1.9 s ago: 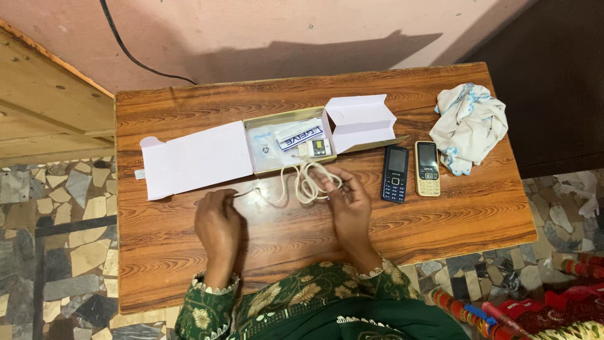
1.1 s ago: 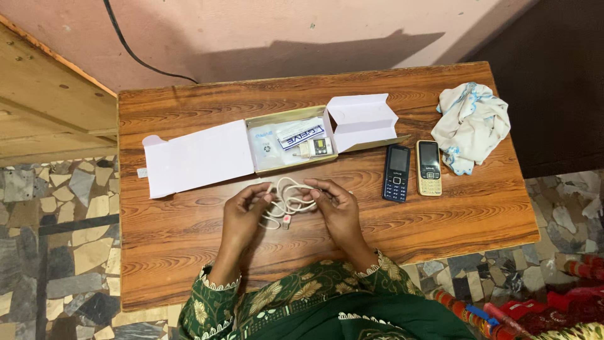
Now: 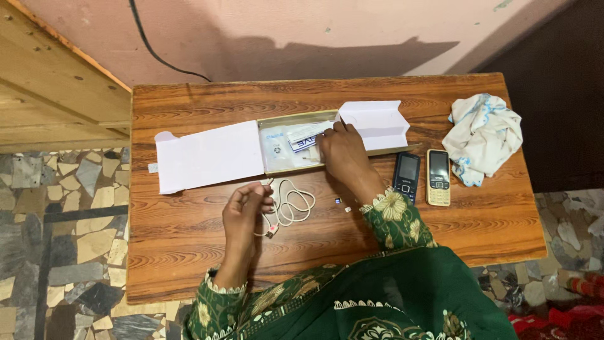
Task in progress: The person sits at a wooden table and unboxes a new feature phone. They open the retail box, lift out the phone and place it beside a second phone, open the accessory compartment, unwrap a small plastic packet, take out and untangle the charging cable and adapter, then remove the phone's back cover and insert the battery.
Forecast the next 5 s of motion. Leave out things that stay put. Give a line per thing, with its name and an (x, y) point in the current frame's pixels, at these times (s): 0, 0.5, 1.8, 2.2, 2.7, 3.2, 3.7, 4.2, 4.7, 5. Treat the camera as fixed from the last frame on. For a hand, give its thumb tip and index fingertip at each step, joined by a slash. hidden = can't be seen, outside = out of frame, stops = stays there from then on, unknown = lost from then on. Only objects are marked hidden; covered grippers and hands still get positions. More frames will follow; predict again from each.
white charging cable: (288, 205) (294, 189) stops
G6600 phone box: (299, 143) (299, 143) (299, 143) (301, 133) (305, 133) (307, 130) (306, 128) (317, 117) (310, 121) (310, 121)
left hand: (261, 191)/(264, 187) (244, 174)/(250, 179) (289, 211)/(282, 191) (232, 173)/(230, 170) (238, 159)/(233, 158) (250, 155)/(244, 155) (259, 149)/(254, 147) (295, 150)/(293, 145) (286, 217)/(285, 202) (288, 221)/(283, 205)
right hand: (329, 150)/(324, 145) (330, 148)/(322, 140) (329, 173)/(335, 159) (374, 144)/(373, 136) (354, 149)/(362, 126) (324, 156)/(321, 131) (326, 149)/(331, 128) (347, 149)/(365, 130) (377, 203)/(376, 193) (334, 205)/(331, 189)

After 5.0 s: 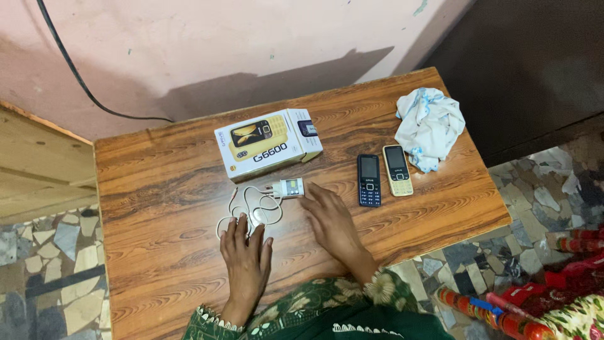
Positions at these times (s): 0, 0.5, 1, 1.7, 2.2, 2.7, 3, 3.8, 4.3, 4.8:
white charger adapter: (289, 188) (296, 178) stops
dark blue feature phone: (369, 180) (369, 180) (369, 182) (363, 184) (363, 186) (353, 193) (347, 198) (323, 211) (327, 207) (323, 210)
left hand: (269, 242)/(261, 227) (266, 233)/(258, 216) (275, 239)/(276, 225) (319, 239)/(312, 211) (317, 239)/(311, 212) (328, 241)/(320, 208) (338, 246)/(335, 209) (303, 248)/(295, 214) (309, 244)/(298, 213) (312, 246)/(299, 214)
right hand: (310, 217)/(304, 202) (312, 201)/(308, 192) (362, 206)/(370, 193) (359, 208)/(368, 201) (357, 209)/(372, 193) (350, 216)/(363, 199) (345, 223)/(357, 205) (326, 240)/(335, 219) (324, 231)/(335, 210) (327, 234)/(334, 213)

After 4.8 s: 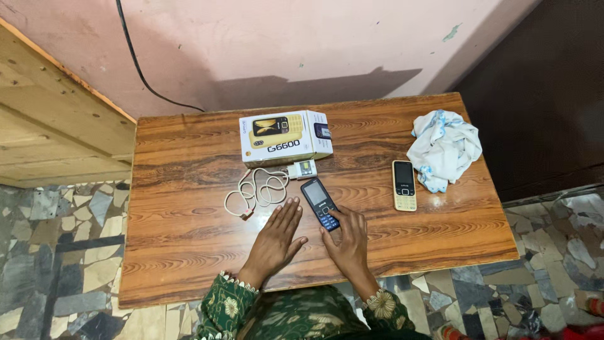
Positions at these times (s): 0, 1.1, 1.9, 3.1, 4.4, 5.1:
dark blue feature phone: (321, 204) (325, 210) (280, 219) (301, 211) (303, 202) (308, 209)
left hand: (306, 239)/(299, 206) (254, 217)/(257, 224) (262, 206)/(292, 205) (296, 206)/(296, 192) (314, 223)/(291, 185) (322, 235)/(297, 192)
right hand: (322, 229)/(333, 211) (319, 234)/(337, 218) (289, 247)/(293, 233) (315, 243)/(311, 214) (318, 235)/(319, 205) (320, 213)/(314, 188)

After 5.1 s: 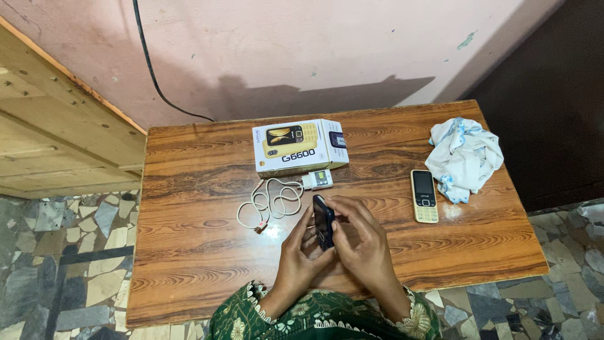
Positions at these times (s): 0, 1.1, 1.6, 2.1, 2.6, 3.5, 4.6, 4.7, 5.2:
dark blue feature phone: (324, 222) (322, 222) (317, 221) (292, 220) (296, 225) (312, 234) (305, 232) (302, 230) (296, 228)
blue phone back cover: hidden hidden (317, 219) (341, 223) (347, 215) (345, 208) stops
black 3500mAh battery: hidden hidden hidden (296, 229) (297, 233) (310, 243) (307, 245) (313, 241) (363, 182)
left hand: (338, 249)/(310, 204) (333, 247)/(308, 201) (326, 246)/(308, 204) (294, 226)/(300, 210) (279, 217)/(308, 214) (294, 223)/(323, 236) (286, 221)/(312, 228) (283, 221)/(311, 226) (277, 216)/(308, 217)
right hand: (336, 227)/(331, 201) (337, 225)/(335, 203) (329, 236)/(329, 217) (361, 220)/(358, 212) (355, 221)/(354, 214) (328, 228)/(318, 226) (310, 252)/(316, 248) (318, 244)/(322, 238) (373, 177)/(379, 168)

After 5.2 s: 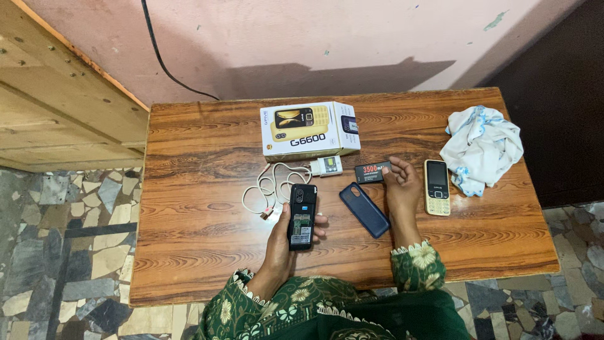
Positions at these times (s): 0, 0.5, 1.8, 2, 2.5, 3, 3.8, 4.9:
dark blue feature phone: (302, 217) (299, 210) (302, 215) (265, 211) (268, 214) (266, 214) (269, 215) (274, 214)
small white SIM card: hidden hidden hidden (318, 215) (301, 213) (298, 213) (296, 212) hidden
left hand: (283, 205)/(315, 207) (282, 205)/(308, 202) (284, 212)/(302, 207) (249, 214)/(266, 205) (251, 215)/(269, 207) (249, 214)/(266, 207) (252, 214)/(269, 207) (258, 215)/(273, 208)
right hand: (384, 167)/(390, 158) (376, 169)/(377, 163) (325, 236)/(331, 216) (321, 238)/(333, 206) (305, 251)/(309, 211) (306, 252)/(304, 219) (300, 242)/(302, 212) (304, 232)/(307, 208)

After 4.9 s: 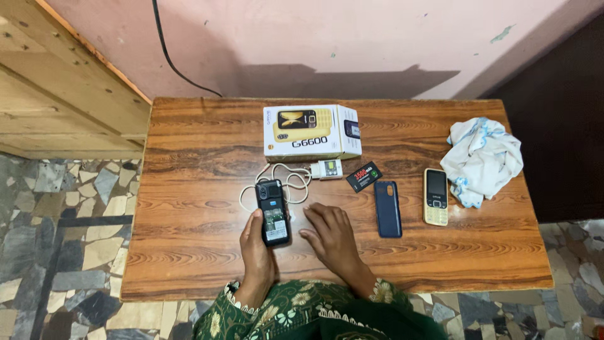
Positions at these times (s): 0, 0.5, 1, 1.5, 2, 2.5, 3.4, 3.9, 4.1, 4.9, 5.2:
dark blue feature phone: (273, 212) (311, 218) (331, 222) (332, 223) (322, 230) (325, 239) stops
left hand: (256, 213)/(272, 207) (290, 214)/(307, 207) (326, 233)/(330, 216) (330, 242)/(320, 209) (320, 230)/(317, 211) (329, 229)/(311, 202) (327, 226)/(327, 206) (321, 223)/(325, 209) (322, 221)/(325, 208) (329, 223)/(324, 209) (329, 221)/(323, 211)
right hand: (302, 233)/(307, 209) (324, 225)/(328, 207) (346, 212)/(343, 201) (342, 211)/(342, 200) (330, 234)/(335, 210) (330, 238)/(334, 214) (328, 239)/(332, 214) stops

